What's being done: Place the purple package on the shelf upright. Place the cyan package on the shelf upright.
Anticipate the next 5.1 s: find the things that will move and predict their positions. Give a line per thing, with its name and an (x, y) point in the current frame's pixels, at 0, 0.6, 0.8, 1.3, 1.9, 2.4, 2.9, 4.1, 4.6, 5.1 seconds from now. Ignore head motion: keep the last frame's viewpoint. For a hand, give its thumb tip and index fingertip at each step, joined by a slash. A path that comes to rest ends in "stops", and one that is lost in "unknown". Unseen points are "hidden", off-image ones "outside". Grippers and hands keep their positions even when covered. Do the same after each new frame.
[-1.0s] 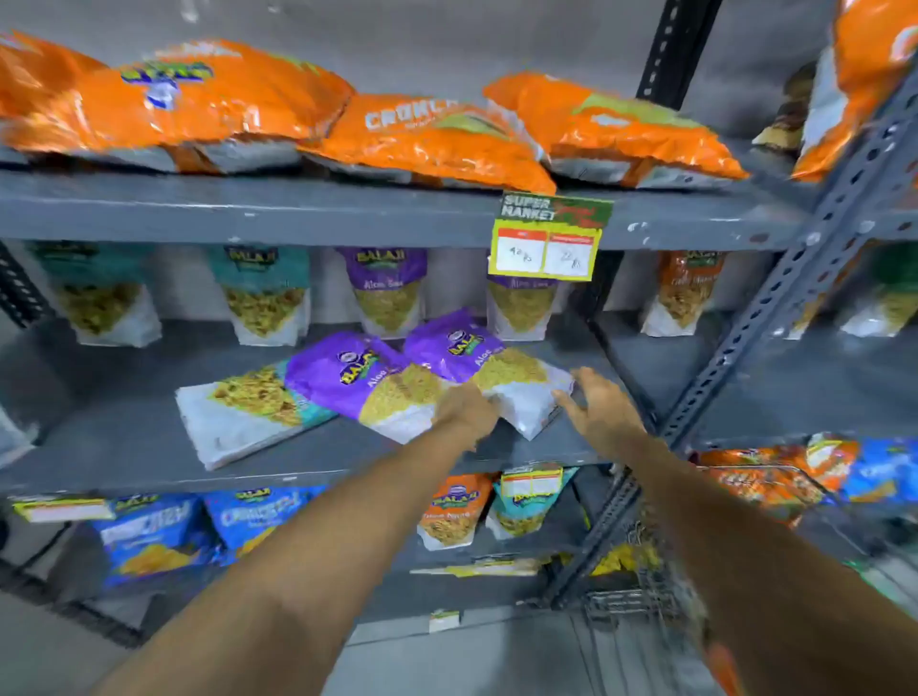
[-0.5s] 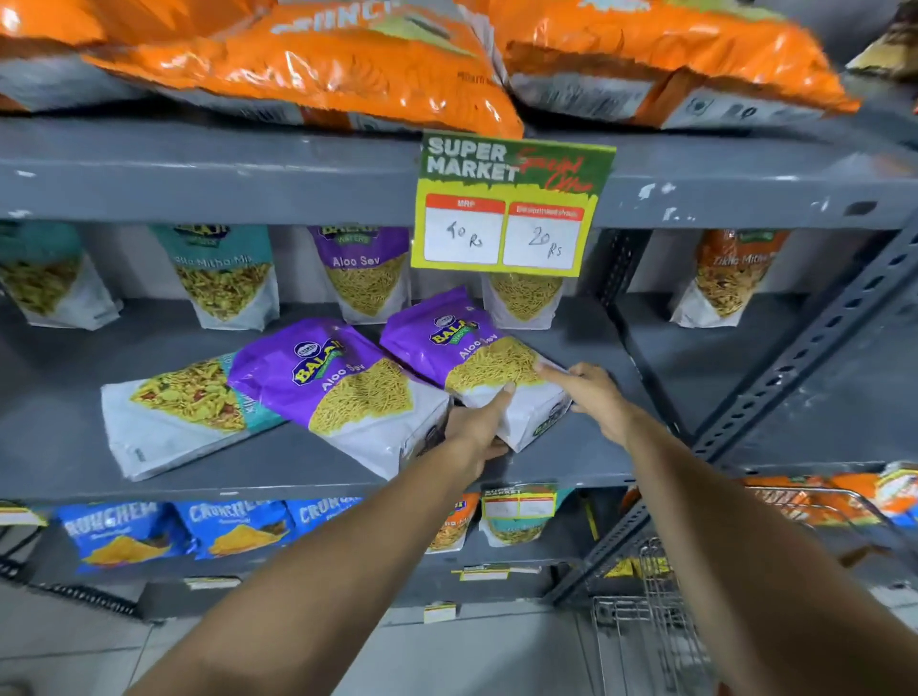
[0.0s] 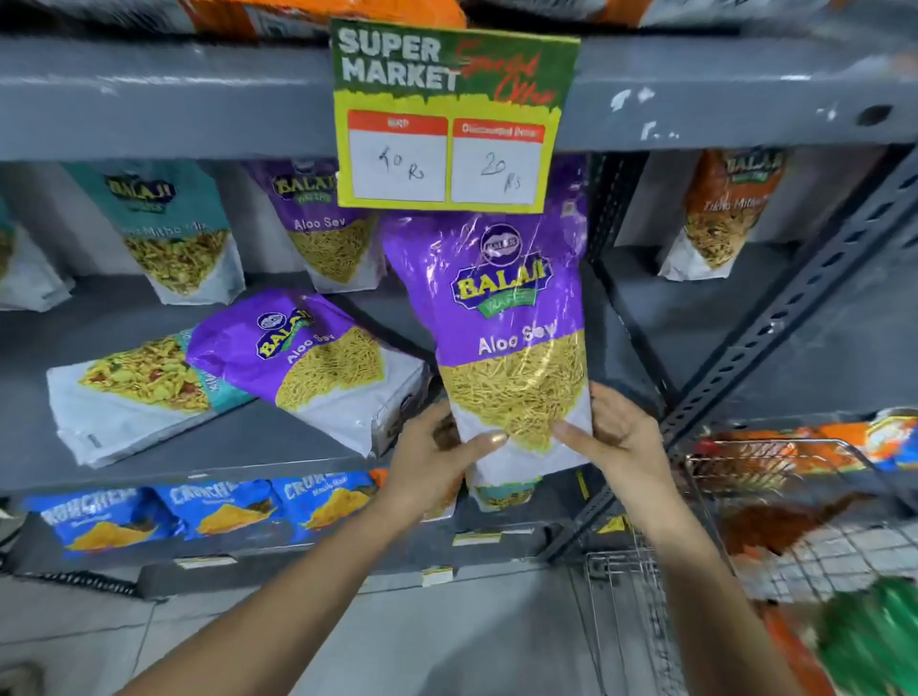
purple Balaji Aloo Sev package: (505, 333) (603, 283) (601, 280) (611, 296) stops
purple Balaji Aloo Sev package: (313, 369) (313, 369) (313, 369) (317, 370) (392, 291) (443, 269) stops
cyan Balaji Khatta Mitha Mix package: (141, 390) (141, 390) (141, 390) (141, 390) (141, 390) (141, 390) (143, 369) outside outside outside
left hand: (498, 440)/(492, 409) (526, 358)/(510, 326) (446, 343)/(459, 324) (317, 394)/(306, 419) (350, 366)/(351, 342) (314, 332)/(318, 319) (129, 365)/(121, 377) outside outside outside
right hand: (556, 437)/(563, 393) (576, 376)/(610, 347) (576, 376)/(608, 366) (380, 364)/(400, 376) (429, 390)/(441, 342) (447, 362)/(470, 333) (242, 362)/(261, 376) outside outside/(29, 362) (141, 401)/(174, 357)

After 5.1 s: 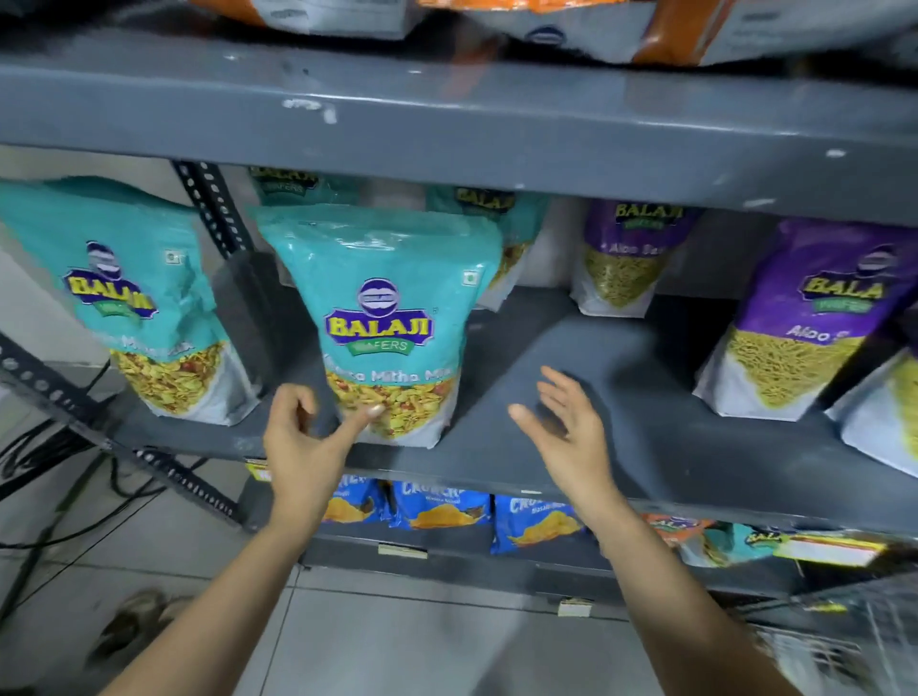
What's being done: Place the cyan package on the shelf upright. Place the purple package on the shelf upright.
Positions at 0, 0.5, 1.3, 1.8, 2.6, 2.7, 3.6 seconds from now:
purple Balaji Aloo Sev package: (886, 406) (886, 406) (886, 406) (886, 406) outside outside outside
purple Balaji Aloo Sev package: (806, 319) (805, 314) (682, 351) (663, 345) (641, 341) stops
left hand: (371, 405)/(315, 418) (714, 389)/(689, 364) (594, 331)/(587, 312) (613, 405)/(595, 368) (882, 441)/(814, 380) (881, 449)/(810, 383) outside
right hand: (509, 411)/(536, 371) (765, 406)/(820, 370) (731, 356)/(724, 340) (665, 420)/(666, 384) outside outside outside

